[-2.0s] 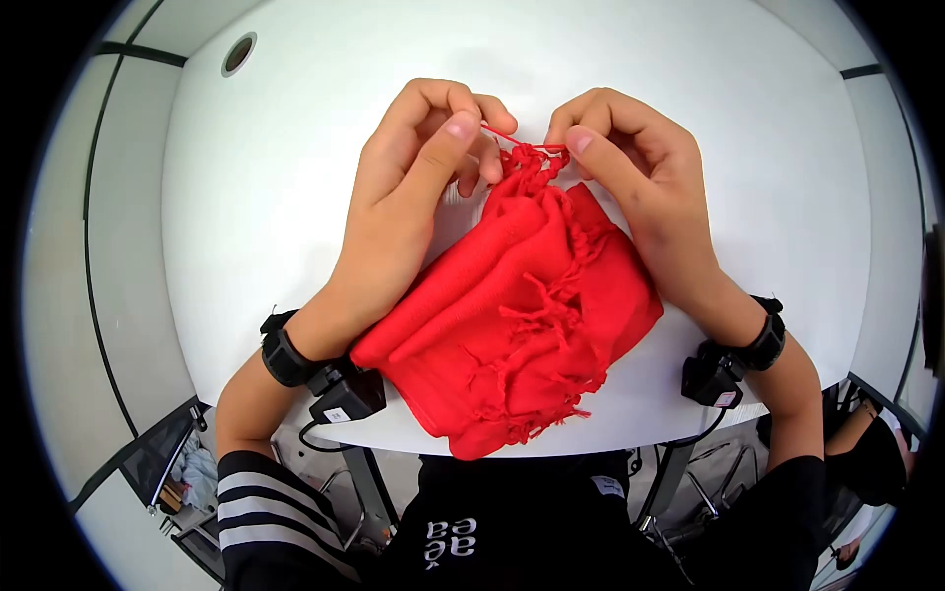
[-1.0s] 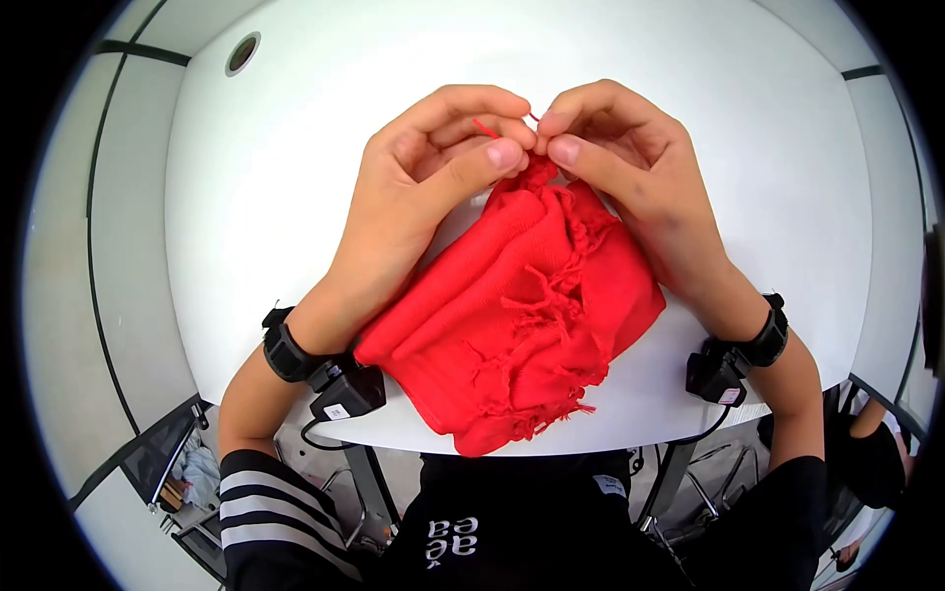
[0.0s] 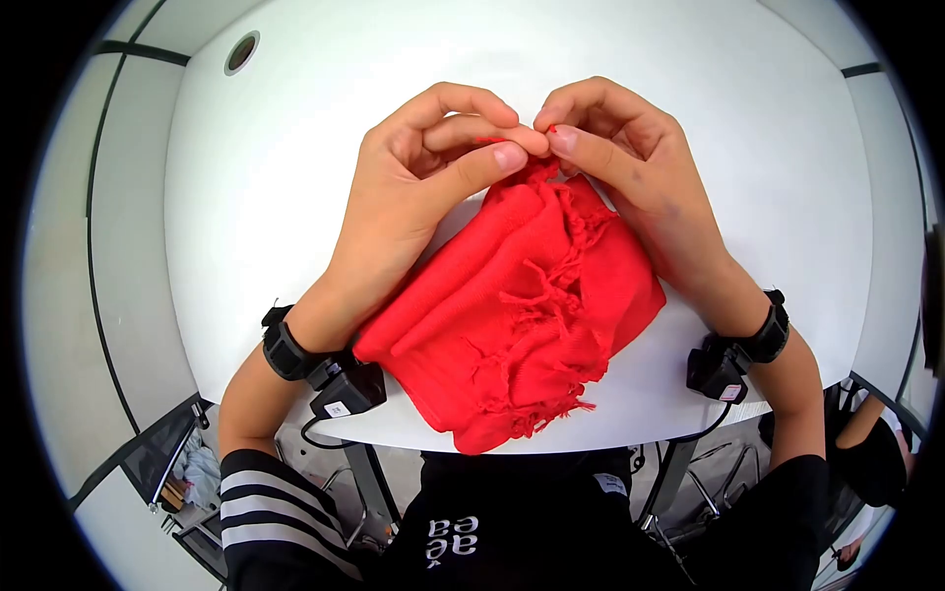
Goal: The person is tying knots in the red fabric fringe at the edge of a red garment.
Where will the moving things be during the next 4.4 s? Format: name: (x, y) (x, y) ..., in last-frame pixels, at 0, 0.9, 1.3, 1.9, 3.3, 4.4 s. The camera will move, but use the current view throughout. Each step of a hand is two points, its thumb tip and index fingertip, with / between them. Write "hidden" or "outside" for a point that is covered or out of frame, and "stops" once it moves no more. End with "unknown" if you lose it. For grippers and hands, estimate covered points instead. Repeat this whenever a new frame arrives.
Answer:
left hand: (513, 146)/(515, 114) (516, 143)/(524, 124) (527, 161)/(540, 123) (521, 159)/(521, 136) (515, 141)/(516, 130) (524, 152)/(521, 145)
right hand: (563, 130)/(540, 124) (569, 120)/(545, 112) (557, 134)/(539, 125) (549, 138)/(533, 144) (535, 161)/(542, 144) (549, 153)/(543, 144)

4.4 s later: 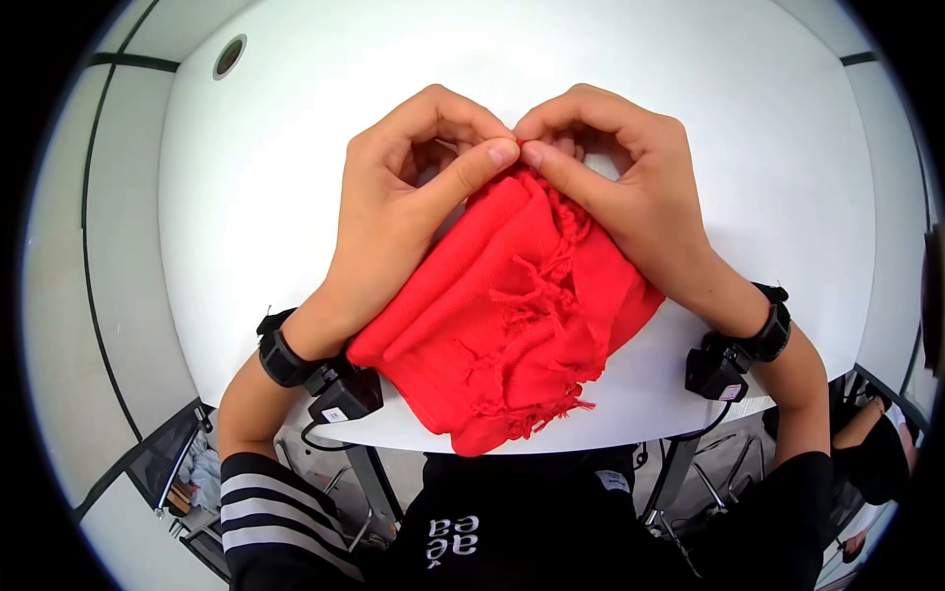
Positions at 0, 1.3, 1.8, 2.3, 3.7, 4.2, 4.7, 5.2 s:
left hand: (510, 148)/(507, 140) (481, 129)/(491, 137) (424, 93)/(449, 108) (494, 140)/(497, 109) (483, 130)/(514, 115) (511, 167)/(522, 137) (507, 153)/(516, 135) (478, 120)/(490, 112)
right hand: (537, 147)/(531, 138) (531, 146)/(536, 140) (547, 145)/(548, 149) (555, 127)/(542, 128) (569, 88)/(549, 106) (569, 93)/(544, 108) (551, 109)/(529, 112) (545, 130)/(523, 120)

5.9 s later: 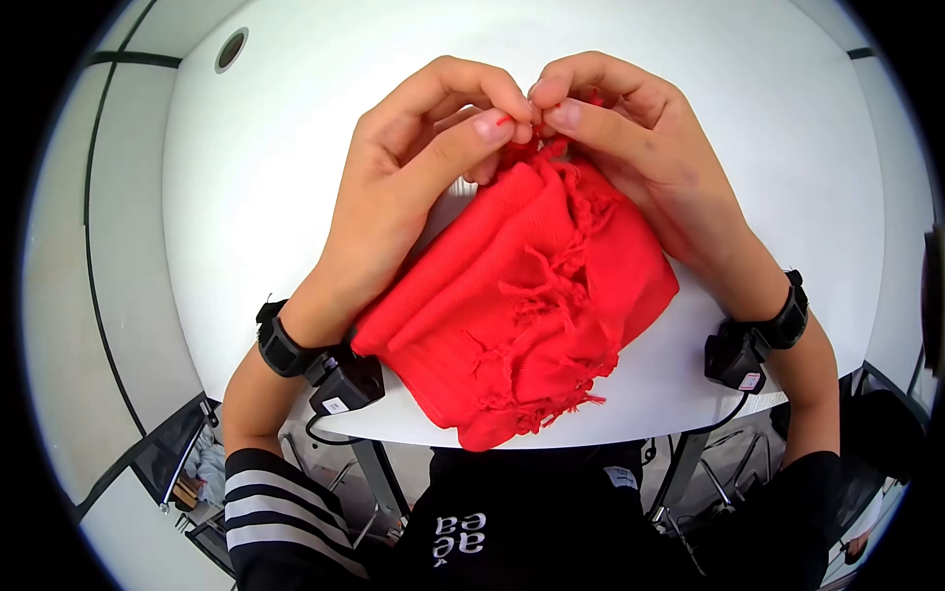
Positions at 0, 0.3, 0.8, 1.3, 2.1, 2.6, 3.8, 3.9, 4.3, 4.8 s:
left hand: (503, 119)/(525, 106) (528, 130)/(543, 99) (522, 133)/(519, 120) (526, 128)/(523, 116) (507, 120)/(512, 104) (507, 119)/(508, 104) (519, 131)/(519, 112) (510, 124)/(510, 107) (510, 124)/(511, 108) (502, 115)/(502, 96)
right hand: (565, 110)/(537, 98) (552, 126)/(560, 91) (546, 129)/(540, 109) (560, 107)/(541, 118) (544, 137)/(530, 114) (544, 123)/(527, 121) (552, 129)/(540, 116) (549, 131)/(536, 115) (539, 127)/(531, 123) (531, 146)/(519, 142)

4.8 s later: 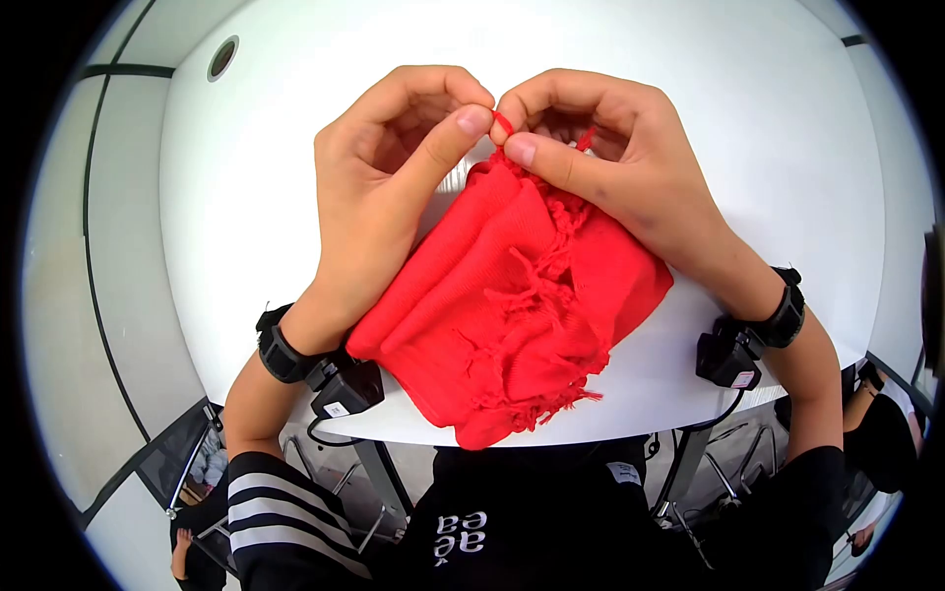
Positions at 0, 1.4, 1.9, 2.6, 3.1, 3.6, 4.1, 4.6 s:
left hand: (485, 114)/(485, 94) (479, 109)/(495, 98) (477, 104)/(478, 84) (505, 126)/(513, 104) (488, 116)/(503, 101) (477, 110)/(492, 94) (489, 121)/(497, 94) (505, 129)/(509, 88)
right hand: (515, 143)/(504, 139) (549, 122)/(555, 142) (576, 85)/(576, 135) (585, 75)/(583, 132) (558, 125)/(537, 99) (533, 134)/(515, 122) (545, 104)/(522, 97) (537, 118)/(517, 101)

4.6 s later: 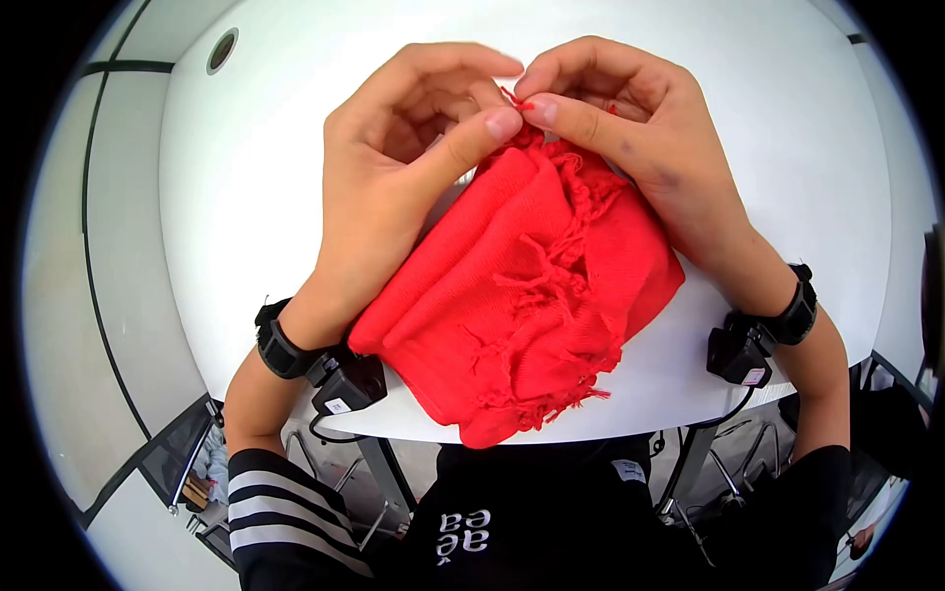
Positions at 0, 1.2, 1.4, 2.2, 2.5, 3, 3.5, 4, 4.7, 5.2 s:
left hand: (511, 116)/(515, 73) (516, 120)/(514, 99) (519, 115)/(517, 95) (506, 107)/(512, 120) (505, 103)/(512, 116) (503, 102)/(510, 119) (507, 103)/(511, 122) (507, 118)/(505, 127) (507, 112)/(509, 123) (516, 124)/(506, 102)
right hand: (544, 103)/(523, 87) (543, 99)/(531, 76) (546, 99)/(533, 76) (521, 130)/(521, 88) (532, 131)/(530, 98) (538, 126)/(530, 105) (538, 120)/(529, 101) (538, 112)/(526, 97) (537, 117)/(529, 106) (538, 112)/(530, 110)

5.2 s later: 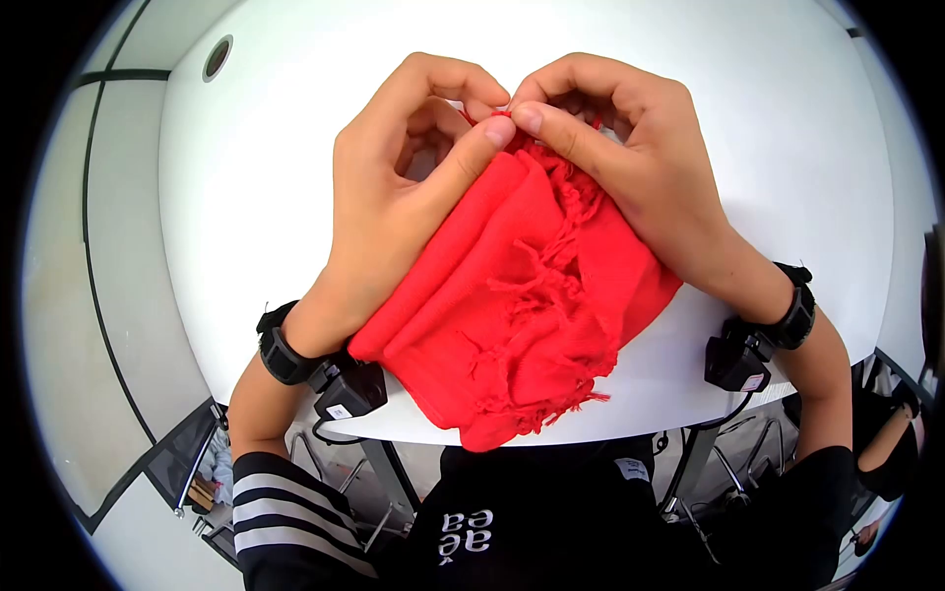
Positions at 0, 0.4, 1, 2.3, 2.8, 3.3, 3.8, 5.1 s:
left hand: (506, 125)/(496, 103) (489, 116)/(484, 112) (488, 110)/(485, 112) (492, 123)/(485, 96) (487, 126)/(478, 111) (494, 130)/(486, 115) (457, 126)/(461, 125) (465, 85)/(478, 122)
right hand: (528, 113)/(521, 110) (523, 129)/(515, 117) (520, 134)/(521, 125) (527, 109)/(520, 110) (526, 120)/(520, 120) (529, 106)/(520, 113) (539, 88)/(534, 103) (528, 104)/(516, 101)

